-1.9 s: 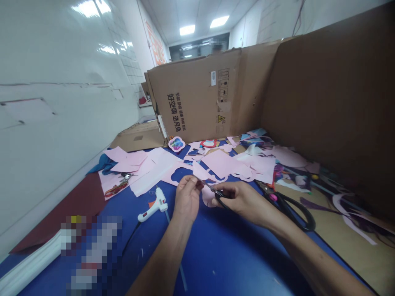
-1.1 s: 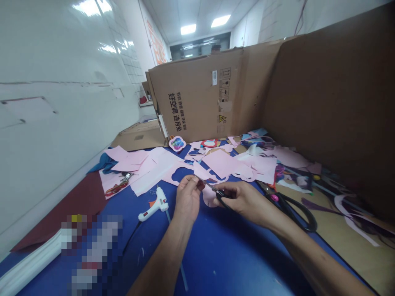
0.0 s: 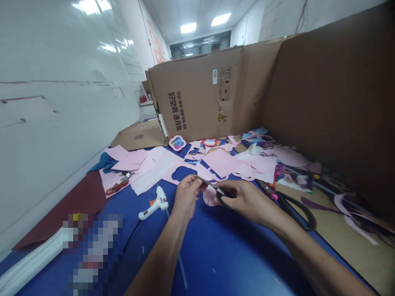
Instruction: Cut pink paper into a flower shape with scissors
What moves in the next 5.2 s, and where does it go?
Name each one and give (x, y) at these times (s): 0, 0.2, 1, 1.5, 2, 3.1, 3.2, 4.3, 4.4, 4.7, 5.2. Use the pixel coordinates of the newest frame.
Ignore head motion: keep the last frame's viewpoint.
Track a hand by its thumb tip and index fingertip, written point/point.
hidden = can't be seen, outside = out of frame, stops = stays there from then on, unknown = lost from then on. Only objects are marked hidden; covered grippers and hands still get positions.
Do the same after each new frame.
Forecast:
small pink paper piece: (203, 183) (203, 183) (203, 184) (202, 184) (203, 184) (203, 183) (203, 185) (196, 180) (196, 180) (196, 180) (200, 181)
left hand: (203, 179)/(203, 181) (204, 179)/(202, 183) (203, 181)/(199, 182) (203, 180)/(198, 183) (203, 181)/(199, 182) (205, 181)/(201, 184) (205, 181)/(202, 183) (194, 175)/(190, 177) (195, 175)/(191, 177) (195, 174)/(191, 177) (199, 177)/(195, 178)
right hand: (222, 199)/(212, 195) (221, 199)/(212, 195) (219, 200)/(213, 199) (220, 200)/(212, 197) (222, 200)/(214, 200) (222, 199)/(214, 195) (223, 199)/(214, 193) (219, 204)/(214, 200) (216, 206)/(213, 203) (215, 205)/(213, 203) (217, 202)/(215, 204)

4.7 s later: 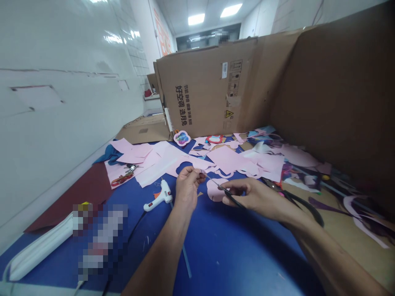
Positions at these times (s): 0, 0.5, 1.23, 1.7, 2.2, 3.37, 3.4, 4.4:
small pink paper piece: (202, 174) (206, 176) (211, 178) stops
left hand: (201, 169)/(197, 172) (205, 171)/(201, 173) (213, 175)/(209, 176) (212, 175)/(209, 177) (213, 175)/(210, 177) (210, 177)/(205, 177) stops
right hand: (221, 200)/(218, 198) (223, 197)/(221, 199) (227, 192)/(220, 191) stops

